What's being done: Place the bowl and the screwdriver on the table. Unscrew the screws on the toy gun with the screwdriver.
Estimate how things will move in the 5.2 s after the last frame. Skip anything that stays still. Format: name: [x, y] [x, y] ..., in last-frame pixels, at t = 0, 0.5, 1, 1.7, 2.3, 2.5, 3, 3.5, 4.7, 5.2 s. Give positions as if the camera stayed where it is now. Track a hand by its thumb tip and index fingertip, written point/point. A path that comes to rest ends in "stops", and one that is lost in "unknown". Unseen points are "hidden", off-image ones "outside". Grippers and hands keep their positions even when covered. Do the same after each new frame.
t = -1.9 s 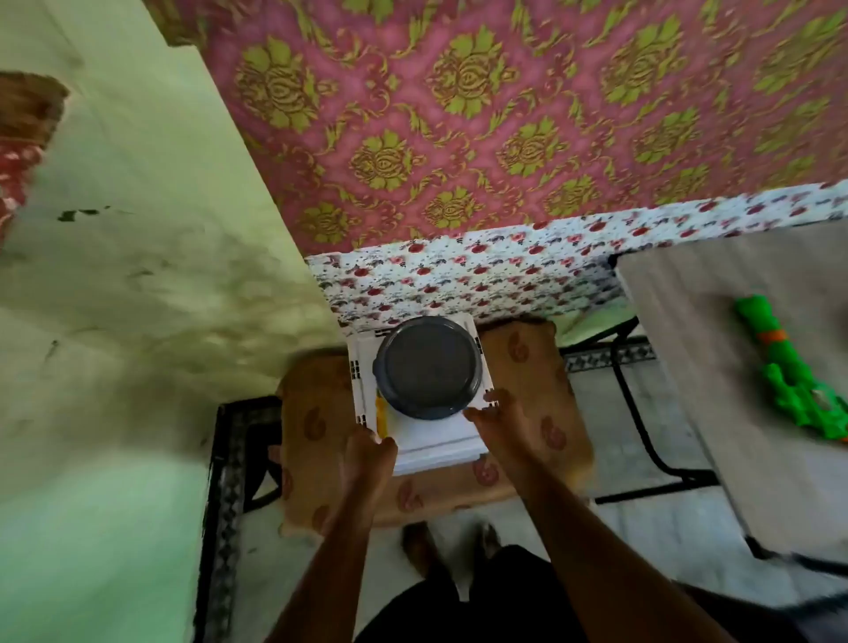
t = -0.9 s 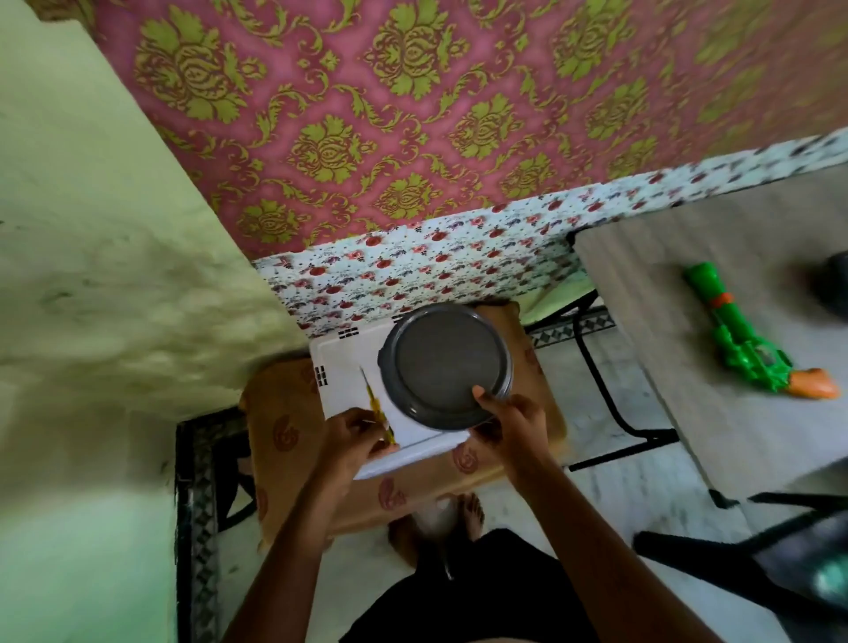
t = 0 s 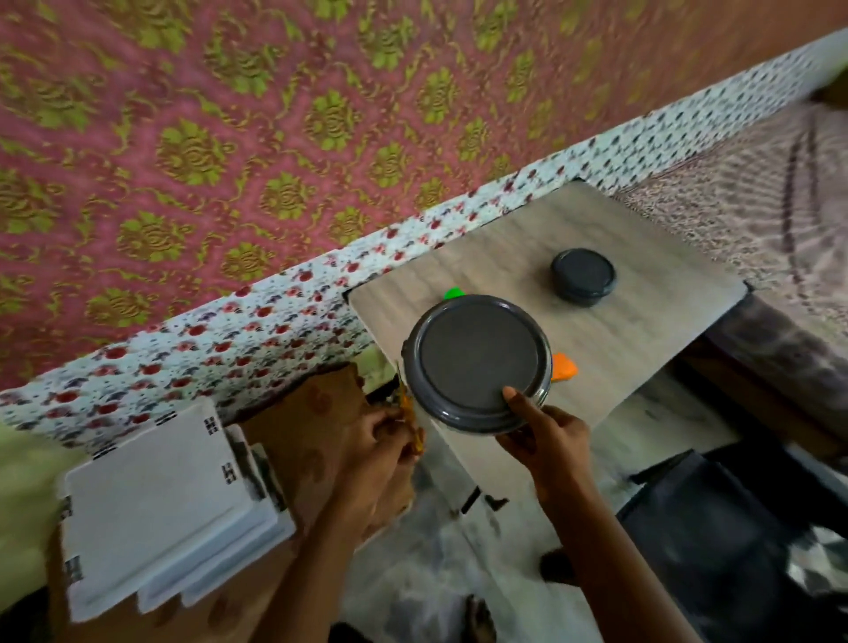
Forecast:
large dark gray lidded bowl: [477, 363] [549, 332] [573, 297] [603, 239] [649, 223] [645, 228] [633, 240] stops
yellow screwdriver: [409, 414] [486, 372] [510, 330] [563, 286] [570, 308] [567, 313] [564, 312] [586, 310] [609, 323] [598, 331]
green and orange toy gun: [562, 366] [562, 366] [562, 366] [562, 366] [562, 366] [562, 366] [562, 366] [562, 366] [562, 366] [467, 343]
left hand: [412, 430]/[414, 426] [491, 390]/[488, 387] [517, 342]/[513, 341] [564, 303]/[567, 296] [574, 318]/[572, 322] [568, 321]/[570, 326] [572, 322]/[568, 325] [588, 321]/[584, 317] [616, 329]/[610, 327] [555, 358]/[531, 374]
right hand: [506, 393]/[508, 410] [578, 354]/[571, 375] [594, 312]/[589, 332] [632, 242]/[627, 262] [673, 225]/[674, 235] [668, 225]/[668, 239] [661, 238]/[659, 253] [641, 294]/[641, 291] [624, 327]/[609, 318] [608, 336]/[599, 330]

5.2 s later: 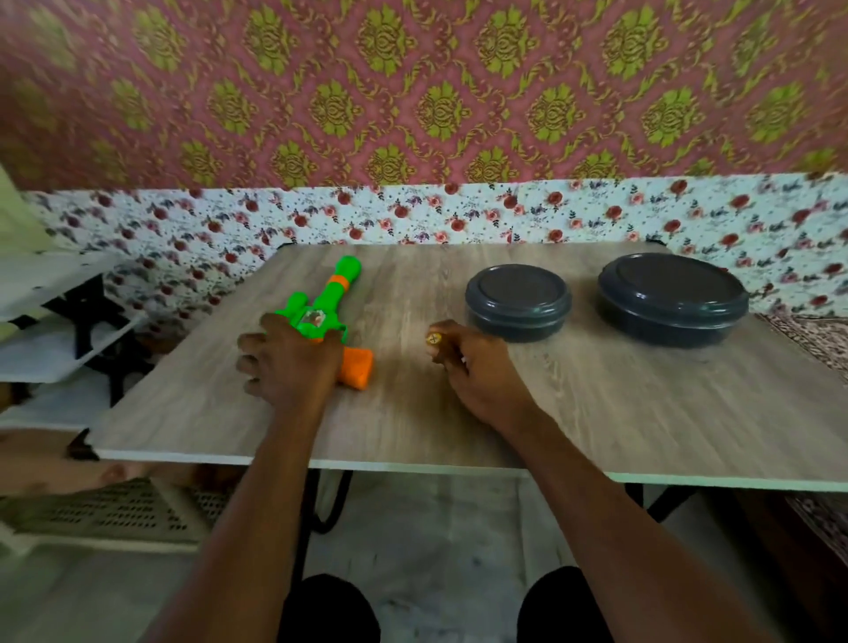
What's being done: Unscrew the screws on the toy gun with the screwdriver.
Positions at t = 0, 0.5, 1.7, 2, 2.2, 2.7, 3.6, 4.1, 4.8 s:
yellow screwdriver: [436, 341] [405, 295] [381, 305] [383, 305] [384, 305] [375, 308] [348, 309] [343, 314] [353, 315]
green and orange toy gun: [319, 316] [326, 316] [343, 316] [343, 315] [344, 314] [343, 314] [331, 319] [326, 318] [340, 313]
left hand: [334, 336]/[281, 332] [345, 321]/[296, 325] [353, 329]/[348, 327] [354, 327]/[350, 327] [354, 327]/[350, 328] [352, 328]/[349, 329] [349, 332]/[344, 336] [351, 331]/[346, 338] [355, 329]/[347, 334]
right hand: [439, 352]/[428, 332] [394, 300]/[394, 306] [371, 305]/[383, 306] [373, 303]/[383, 302] [375, 305]/[386, 302] [361, 312]/[371, 293] [340, 305]/[340, 278] [342, 307]/[333, 279] [348, 300]/[350, 279]

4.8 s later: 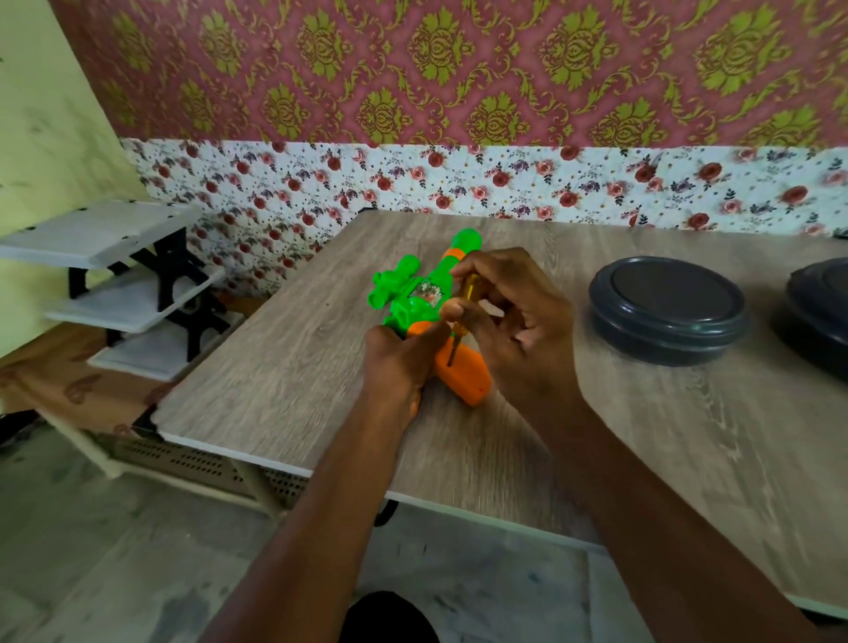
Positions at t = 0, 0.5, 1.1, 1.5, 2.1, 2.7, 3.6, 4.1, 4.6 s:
right hand: [459, 295]/[464, 267] [454, 297]/[449, 263] [458, 293]/[451, 259] [460, 292]/[455, 261] [468, 292]/[452, 268] [454, 292]/[452, 264] [470, 283]/[462, 255] [483, 283]/[468, 258] [464, 291]/[455, 266]

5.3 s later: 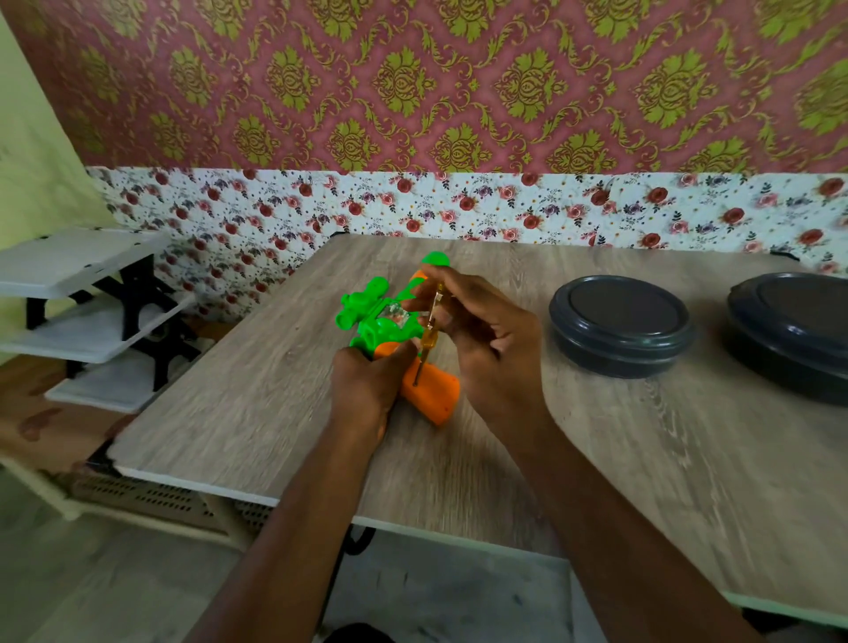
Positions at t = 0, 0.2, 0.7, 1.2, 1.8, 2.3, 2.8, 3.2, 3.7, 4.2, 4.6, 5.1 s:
right hand: [443, 315]/[433, 272] [429, 310]/[423, 282] [442, 313]/[435, 283] [439, 313]/[430, 279] [443, 311]/[434, 278] [439, 309]/[434, 276] [432, 311]/[429, 281] [426, 315]/[426, 280] [440, 312]/[437, 274] [444, 311]/[438, 277] [444, 313]/[440, 284] [430, 316]/[432, 274]

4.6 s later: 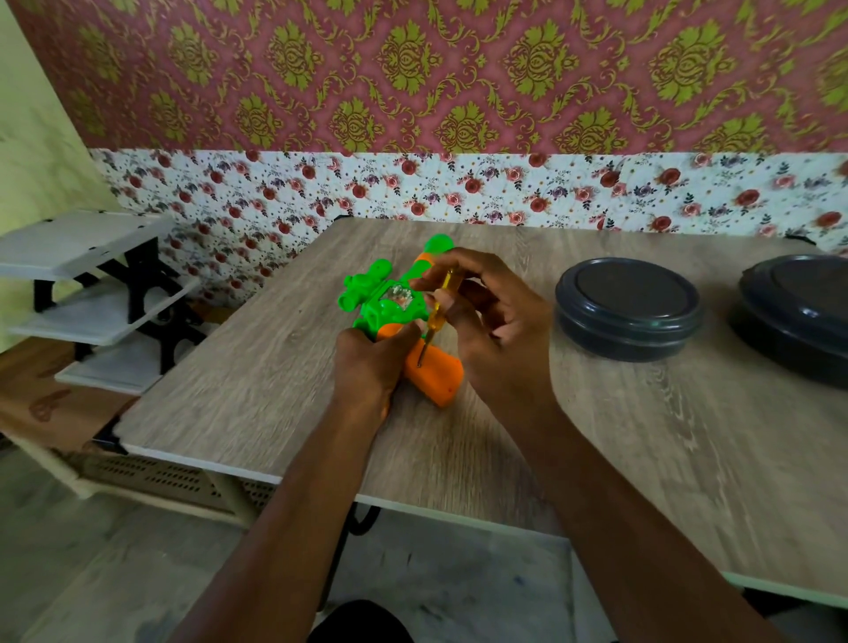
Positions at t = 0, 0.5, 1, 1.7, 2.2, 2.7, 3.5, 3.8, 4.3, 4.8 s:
yellow screwdriver: [436, 316] [430, 315] [471, 276] [462, 312] [469, 315] hidden hidden hidden hidden hidden
green and orange toy gun: [399, 301] [399, 302] [399, 300] [398, 301] [405, 297] [472, 282] [515, 283] stops
left hand: [426, 323]/[415, 329] [419, 325]/[411, 331] [427, 316]/[412, 333] [408, 307]/[409, 324] [410, 332]/[416, 319] [479, 321]/[454, 305] [528, 317]/[502, 301] [528, 308]/[499, 292] [534, 298]/[502, 286] [536, 308]/[506, 295]
right hand: [447, 292]/[444, 263] [434, 295]/[436, 252] [483, 280]/[479, 255] [481, 345]/[460, 339] [474, 334]/[461, 319] [472, 358]/[455, 366] [495, 365]/[477, 345] [491, 361]/[472, 346] [495, 355]/[480, 343] [495, 361]/[481, 344]

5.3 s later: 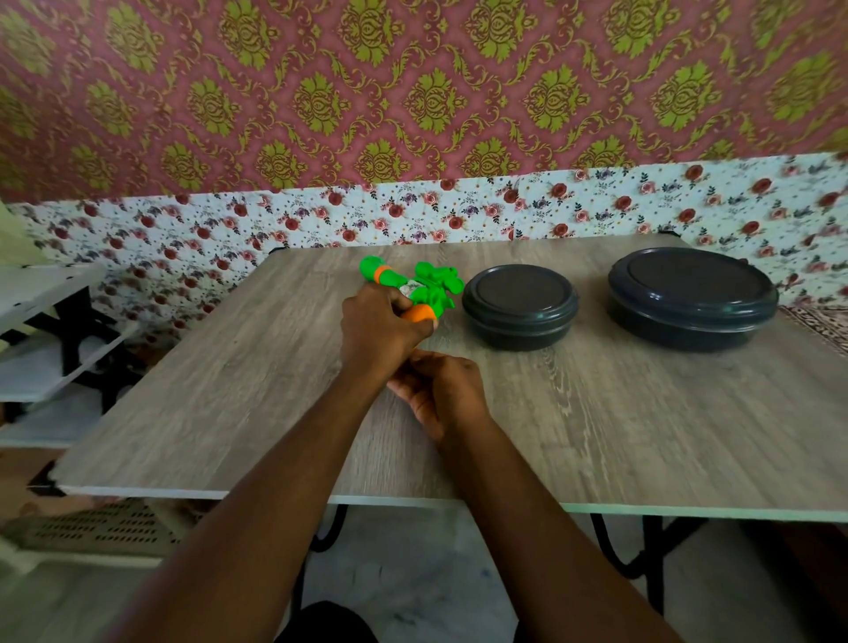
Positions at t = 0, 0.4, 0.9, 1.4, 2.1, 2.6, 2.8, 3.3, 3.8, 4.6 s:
green and orange toy gun: [420, 292] [414, 287] [408, 286] stops
left hand: [439, 319]/[415, 307] [430, 315]/[411, 313] [418, 306]/[399, 304] [422, 304]/[403, 305] [419, 308]/[396, 306] [426, 307]/[403, 308] [420, 309]/[396, 307] [417, 315]/[397, 313] [415, 315]/[395, 313] [420, 308]/[399, 308]
right hand: [409, 368]/[395, 356] [415, 365]/[405, 353] [397, 354]/[385, 341] [387, 353]/[384, 343] [386, 362]/[383, 347] [389, 360]/[387, 345] [388, 359]/[384, 345] [392, 363]/[387, 352] stops

